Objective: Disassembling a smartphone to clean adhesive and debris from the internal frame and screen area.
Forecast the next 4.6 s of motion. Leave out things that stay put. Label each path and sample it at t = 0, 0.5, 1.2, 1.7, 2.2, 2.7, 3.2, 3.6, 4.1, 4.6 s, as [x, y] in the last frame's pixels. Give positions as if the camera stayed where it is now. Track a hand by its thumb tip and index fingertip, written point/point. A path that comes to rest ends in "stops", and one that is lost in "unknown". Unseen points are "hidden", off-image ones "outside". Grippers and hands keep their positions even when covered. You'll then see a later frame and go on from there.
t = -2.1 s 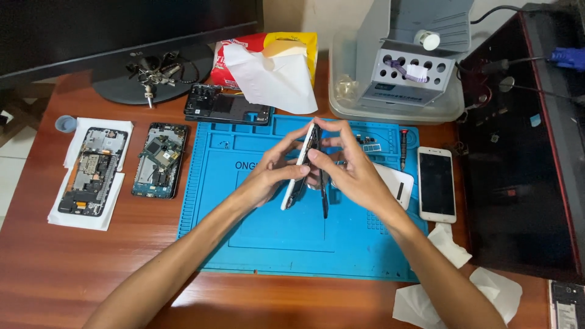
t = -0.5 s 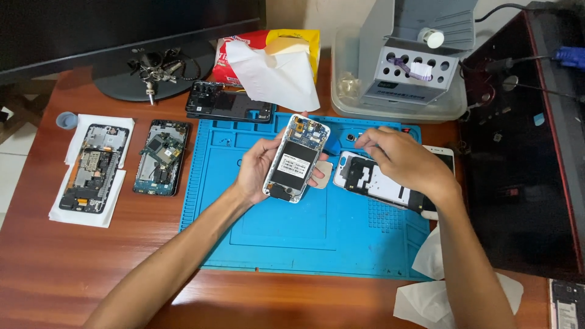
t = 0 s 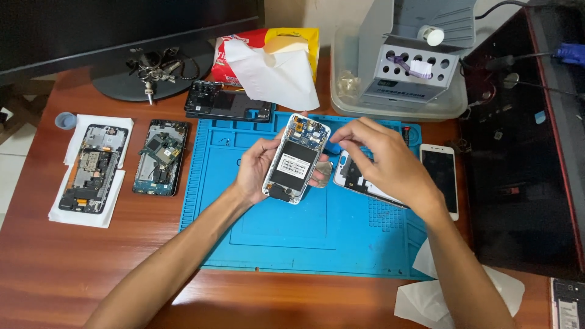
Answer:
white smartphone body: [296, 159] [297, 162] [302, 169] [309, 166] [310, 167] [310, 163] [293, 191] [287, 192] [288, 185] [286, 176]
left hand: [279, 141]/[306, 119] [280, 146]/[311, 121] [293, 163]/[311, 119] [301, 169]/[301, 117] [305, 178]/[305, 120] [310, 181]/[309, 124] [286, 168]/[331, 151] [289, 155]/[325, 202] [290, 158]/[327, 176] [295, 144]/[313, 178]
right hand: [342, 144]/[333, 142] [339, 148]/[329, 144] [319, 150]/[313, 141] [311, 159]/[304, 153] [312, 159]/[307, 152] [310, 162]/[310, 157] [335, 148]/[328, 141] [330, 163]/[320, 161] [325, 174]/[319, 163] [318, 160]/[315, 157]

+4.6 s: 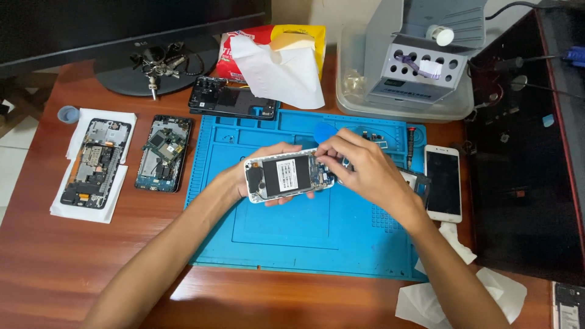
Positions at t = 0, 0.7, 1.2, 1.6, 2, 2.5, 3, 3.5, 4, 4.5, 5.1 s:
white smartphone body: [290, 175] [290, 177] [289, 175] [275, 152] [277, 157] [277, 160] [279, 166] [282, 169] [282, 172] [284, 178] [282, 169]
red and black precision screwdriver: [410, 148] [410, 148] [410, 148] [410, 148] [415, 148] [441, 129] [380, 146] [351, 152] stops
left hand: [300, 143]/[317, 178] [302, 149]/[316, 180] [298, 145]/[319, 178] [274, 127]/[306, 133] [278, 131]/[311, 141] [280, 135]/[313, 150] [284, 140]/[315, 161] [290, 143]/[315, 166] [290, 145]/[317, 166] [294, 145]/[307, 186] [289, 140]/[310, 178]
right hand: [323, 160]/[320, 156] [329, 156]/[326, 156] [345, 137]/[337, 133] [413, 142]/[426, 151] [402, 146]/[417, 154] [434, 124]/[433, 130] [354, 151]/[353, 142] [336, 157]/[333, 145] [332, 158]/[332, 146] [325, 160]/[322, 157] [340, 160]/[336, 148]

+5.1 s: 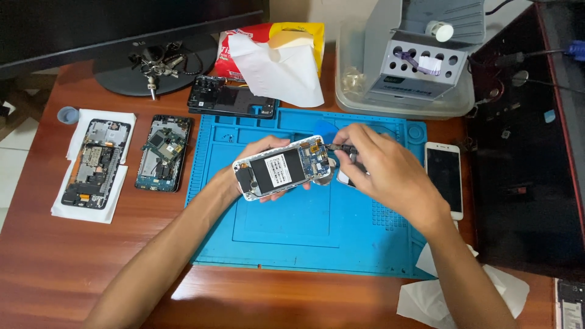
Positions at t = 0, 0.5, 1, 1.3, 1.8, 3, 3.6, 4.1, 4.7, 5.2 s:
white smartphone body: [282, 168] [283, 165] [287, 165] [287, 167] [284, 166] [284, 166] [282, 164] [279, 160] [283, 167] [286, 150]
red and black precision screwdriver: [344, 148] hidden hidden hidden [345, 157] [345, 156] [337, 150] [342, 145] [355, 157] hidden
left hand: [288, 138]/[310, 177] [291, 132]/[312, 167] [291, 135]/[316, 167] [292, 135]/[315, 168] [293, 132]/[320, 172] [291, 134]/[316, 175] [291, 131]/[318, 172] [285, 127]/[312, 164] [290, 135]/[314, 171] [277, 117]/[302, 143]
right hand: [340, 159]/[336, 147] [329, 162]/[324, 155] [327, 161]/[322, 157] [330, 160]/[323, 160] [334, 145]/[333, 140] [336, 156]/[334, 152] [331, 156]/[325, 139] [333, 151]/[317, 147] [332, 150]/[321, 141] [300, 183]/[293, 176]

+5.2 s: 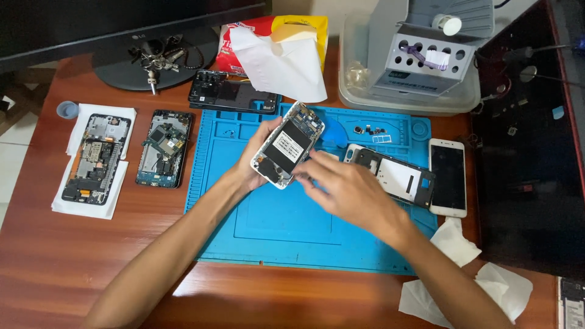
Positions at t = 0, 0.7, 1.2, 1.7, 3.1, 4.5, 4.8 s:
white smartphone body: [288, 146] [292, 147] [289, 144] [286, 145] [295, 157] [307, 147] [294, 138]
red and black precision screwdriver: hidden hidden [318, 189] [397, 119] [346, 149] [360, 145] [366, 133]
left hand: [280, 112]/[305, 140] [290, 117]/[314, 135] [277, 112]/[311, 145] [277, 112]/[316, 142] [290, 137]/[317, 129] [324, 157]/[309, 102] [315, 146]/[294, 96]
right hand: [303, 179]/[295, 173] [299, 184]/[301, 183] [306, 178]/[305, 178] [377, 118]/[373, 115] [320, 154]/[331, 124] [327, 145]/[326, 134] [359, 136]/[354, 120]

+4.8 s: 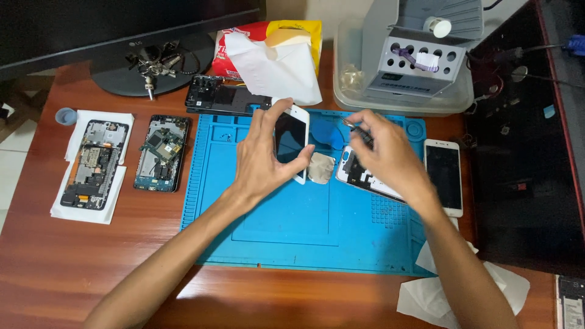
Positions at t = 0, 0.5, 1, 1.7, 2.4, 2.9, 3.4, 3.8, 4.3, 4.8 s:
red and black precision screwdriver: [361, 134] [357, 136] [330, 158] [333, 163] [340, 168] hidden hidden hidden hidden hidden
thin metal pry card: [320, 168] [320, 168] [319, 169] [321, 168] [331, 133] [334, 139] [338, 136] [329, 144] [328, 145] [324, 147]
left hand: [311, 148]/[289, 98] [311, 151]/[290, 104] [305, 146]/[283, 97] [307, 148]/[288, 99] [304, 145]/[281, 103] [311, 149]/[302, 114] stops
right hand: [354, 137]/[349, 121] [353, 140]/[347, 128] [326, 162]/[323, 151] [327, 186]/[327, 154] [331, 142]/[336, 118] [330, 145]/[339, 145] [333, 139]/[334, 145] [326, 145]/[333, 162] [326, 145]/[333, 163] [321, 147]/[323, 163]

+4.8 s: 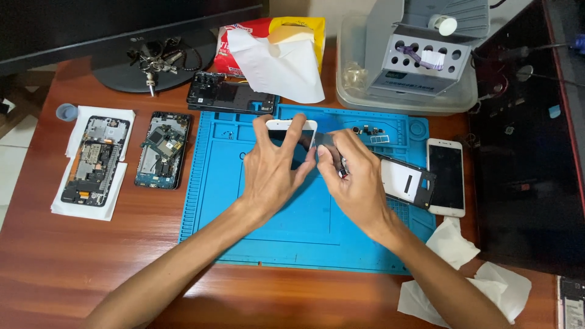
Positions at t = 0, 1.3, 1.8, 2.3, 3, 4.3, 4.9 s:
white smartphone body: [291, 143] [292, 152] [298, 156] [304, 159] [301, 157] [300, 158] [296, 154]
red and black precision screwdriver: hidden [336, 161] [335, 156] [340, 160] [346, 166] hidden [346, 152]
thin metal pry card: [326, 146] [334, 169] stops
left hand: [313, 152]/[304, 114] [307, 153]/[296, 108] [313, 157]/[304, 117] [325, 168]/[313, 122] [325, 165]/[315, 126] [324, 164]/[311, 122] [307, 137]/[304, 121]
right hand: [322, 146]/[324, 162] [334, 170]/[325, 152] [333, 156]/[321, 150] [325, 152]/[318, 147] [325, 157]/[321, 155] [327, 155]/[320, 152] [346, 161]/[338, 148]

